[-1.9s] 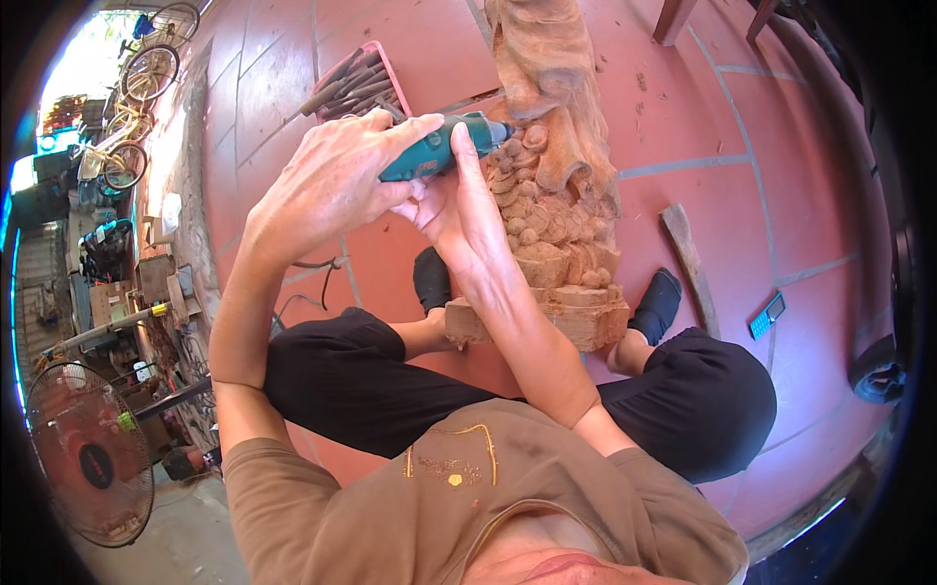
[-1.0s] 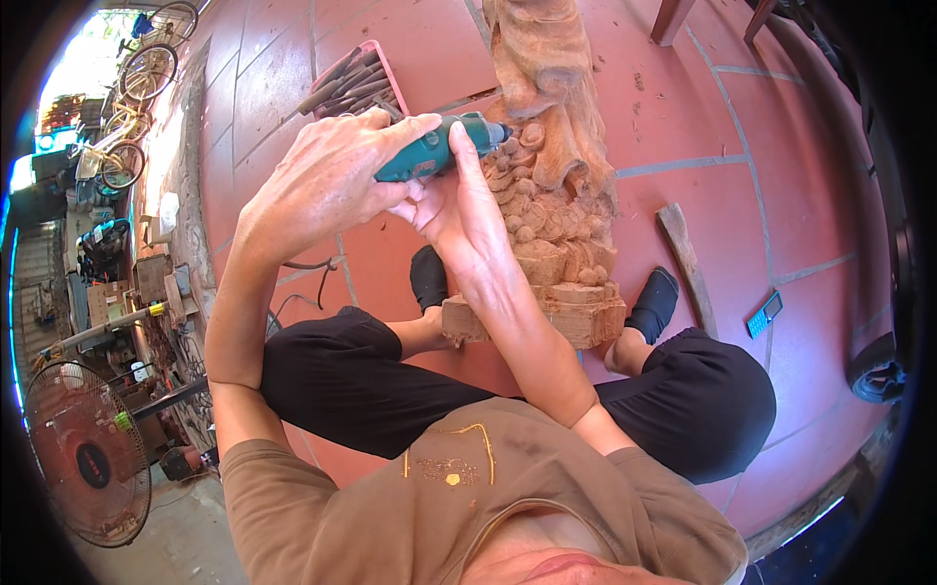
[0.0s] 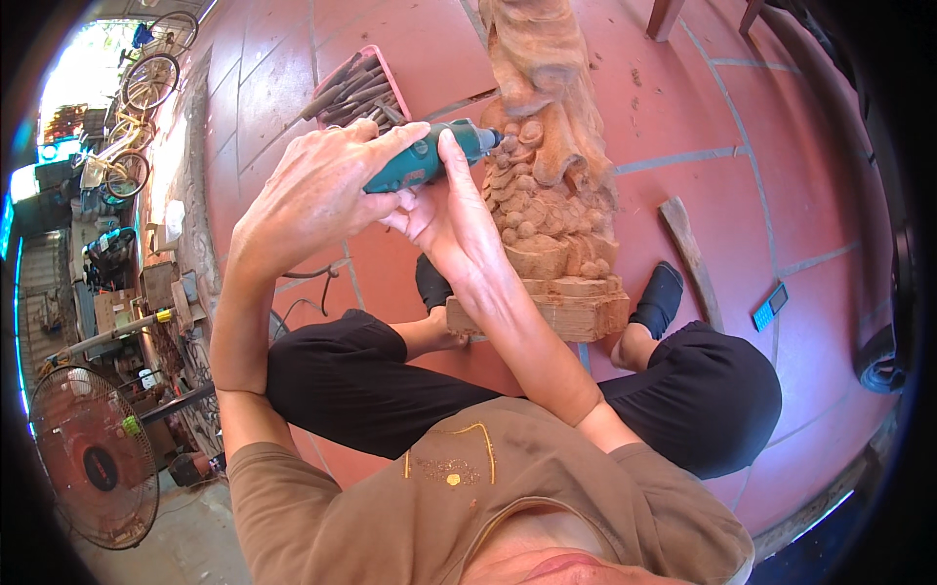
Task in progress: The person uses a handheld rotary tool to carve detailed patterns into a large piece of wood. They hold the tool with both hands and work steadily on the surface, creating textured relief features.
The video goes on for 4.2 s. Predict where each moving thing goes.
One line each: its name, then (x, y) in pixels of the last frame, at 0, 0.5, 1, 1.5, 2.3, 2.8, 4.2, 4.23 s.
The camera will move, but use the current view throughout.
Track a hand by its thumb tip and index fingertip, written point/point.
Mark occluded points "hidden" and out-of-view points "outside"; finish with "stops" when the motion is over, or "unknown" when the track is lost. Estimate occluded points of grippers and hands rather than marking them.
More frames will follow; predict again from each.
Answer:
teal handheld rotary tool: (426, 158) (436, 150) (437, 151) (443, 142) (468, 131) (470, 135) (469, 163) (468, 162)
left hand: (382, 193)/(420, 124) (395, 188)/(431, 120) (395, 187)/(433, 122) (403, 182)/(440, 109) (432, 168)/(464, 97) (439, 174)/(462, 106) (426, 199)/(469, 131) (426, 198)/(469, 130)
right hand: (451, 130)/(400, 134) (459, 127)/(410, 129) (463, 127)/(410, 126) (470, 119)/(418, 119) (492, 110)/(443, 103) (493, 113)/(442, 108) (493, 138)/(438, 134) (494, 137)/(439, 132)

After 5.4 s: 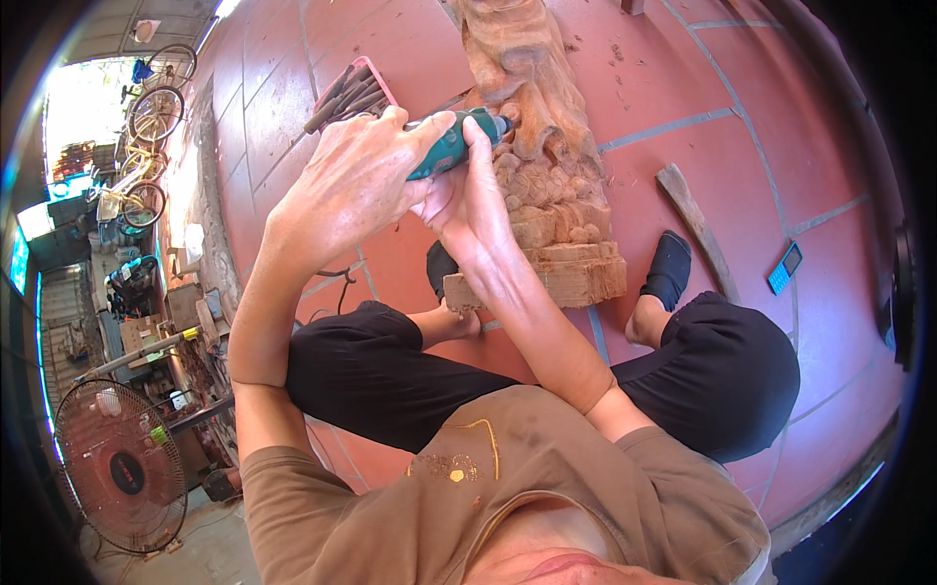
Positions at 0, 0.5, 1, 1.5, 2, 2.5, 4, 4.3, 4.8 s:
teal handheld rotary tool: (452, 143) (445, 148) (438, 150) (426, 152) (429, 149) (418, 151) (424, 152) (424, 152) (418, 159)
left hand: (415, 181)/(436, 120) (412, 183)/(434, 123) (399, 185)/(434, 116) (391, 189)/(425, 117) (393, 185)/(425, 119) (386, 188)/(410, 120) (389, 187)/(414, 124) (390, 189)/(416, 124) (387, 196)/(411, 133)
right hand: (474, 116)/(428, 121) (467, 122)/(418, 126) (458, 126)/(407, 129) (449, 126)/(401, 131) (451, 124)/(402, 129) (439, 125)/(391, 131) (451, 122)/(399, 131) (449, 125)/(399, 132) (445, 128)/(395, 135)

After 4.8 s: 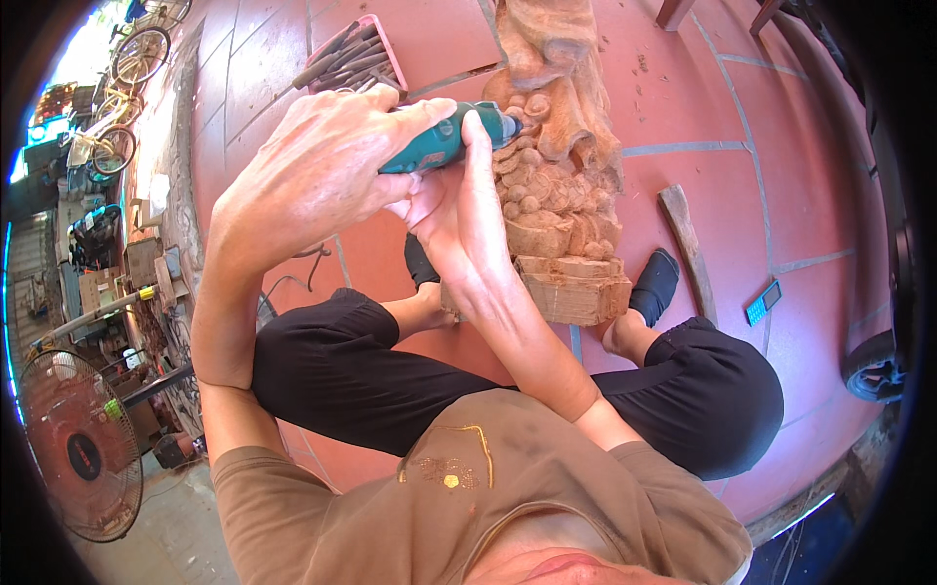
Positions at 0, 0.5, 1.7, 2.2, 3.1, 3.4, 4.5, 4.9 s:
teal handheld rotary tool: (442, 139) (433, 141) (422, 141) (423, 143) (419, 144) stops
left hand: (400, 178)/(441, 108) (395, 181)/(435, 111) (381, 179)/(422, 110) (384, 189)/(433, 106) (382, 192)/(425, 111) (384, 184)/(421, 116) (373, 176)/(408, 101) (373, 187)/(413, 103)
right hand: (480, 110)/(415, 106) (473, 114)/(408, 111) (461, 112)/(399, 110) (458, 114)/(399, 116) (454, 115)/(394, 118) (451, 117)/(393, 120) (444, 105)/(382, 111) (444, 114)/(385, 116)

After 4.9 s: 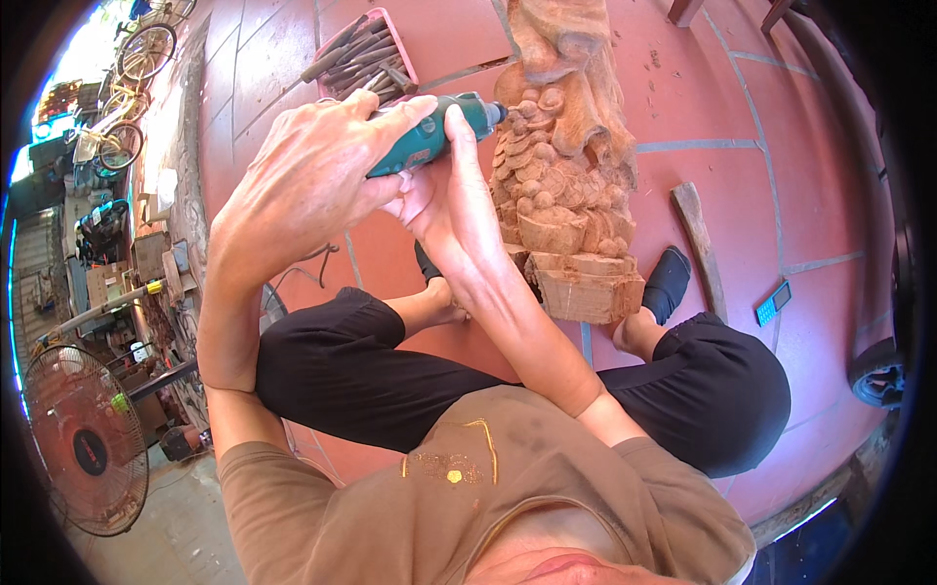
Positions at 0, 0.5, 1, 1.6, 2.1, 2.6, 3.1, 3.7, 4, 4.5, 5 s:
teal handheld rotary tool: (426, 133) (421, 136) (429, 138) (428, 141) (427, 140) (408, 141) (434, 119) (433, 112) stops
left hand: (385, 181)/(426, 96) (390, 173)/(416, 108) (405, 175)/(430, 108) (389, 182)/(431, 110) (394, 180)/(434, 109) (367, 195)/(404, 107) (387, 167)/(435, 87) (389, 150)/(433, 82) stops
right hand: (457, 107)/(397, 109) (455, 109)/(395, 110) (462, 111)/(400, 110) (465, 118)/(403, 115) (465, 117)/(403, 114) (437, 114)/(377, 114) (467, 95)/(404, 93) (471, 89)/(408, 90) stops

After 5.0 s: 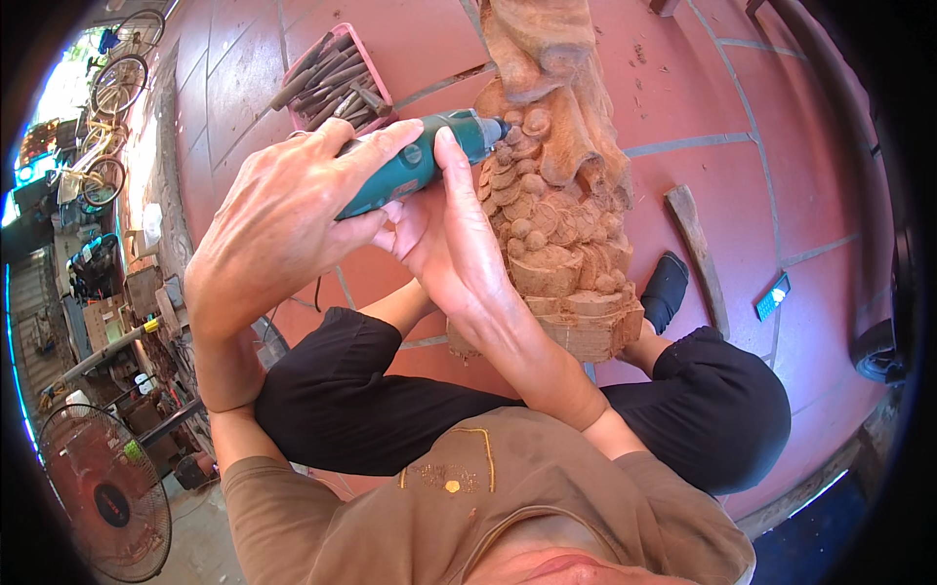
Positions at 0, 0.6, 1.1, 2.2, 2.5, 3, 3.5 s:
teal handheld rotary tool: (413, 159) (416, 138) (440, 95) (442, 105) (444, 112) (441, 116) (423, 119)
left hand: (366, 207)/(407, 127) (362, 184)/(411, 97) (367, 127)/(434, 46) (362, 133)/(423, 64) (363, 139)/(432, 67) (366, 143)/(439, 72) (353, 156)/(424, 77)
right hand: (452, 129)/(383, 133) (462, 108)/(384, 105) (502, 80)/(407, 61) (495, 88)/(407, 69) (498, 92)/(405, 73) (495, 93)/(407, 74) (479, 97)/(391, 83)

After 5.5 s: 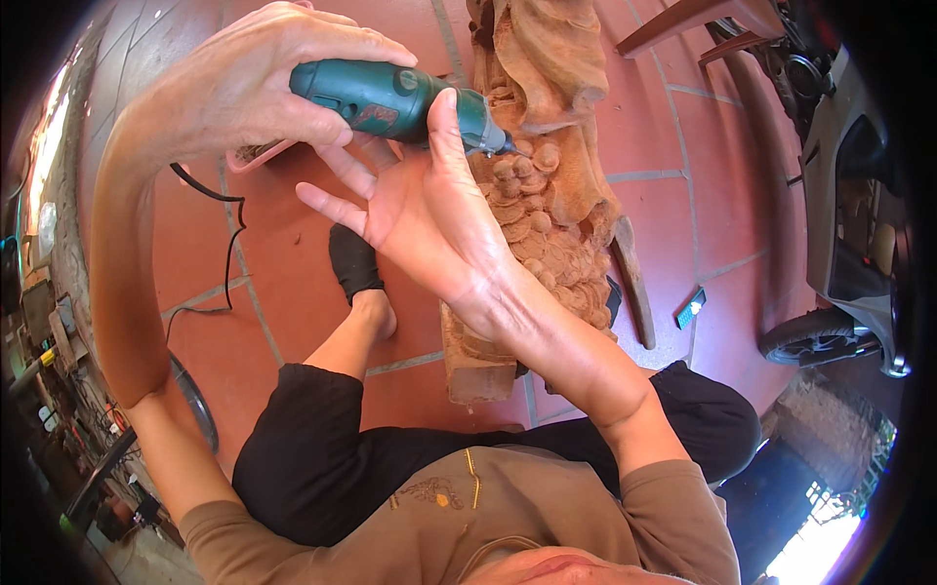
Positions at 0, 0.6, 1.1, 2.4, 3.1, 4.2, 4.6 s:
teal handheld rotary tool: (395, 104) (385, 99) (387, 101) (400, 94) (408, 83) (371, 129) (377, 137)
left hand: (318, 127)/(403, 56) (308, 124)/(394, 53) (312, 124)/(388, 53) (325, 118)/(398, 53) (327, 101)/(408, 34) (308, 168)/(356, 90) (322, 178)/(360, 94)
right hand: (463, 88)/(365, 83) (448, 84)/(355, 80) (449, 84)/(356, 80) (461, 78)/(367, 73) (474, 70)/(370, 63) (414, 109)/(343, 113) (412, 117)/(349, 125)

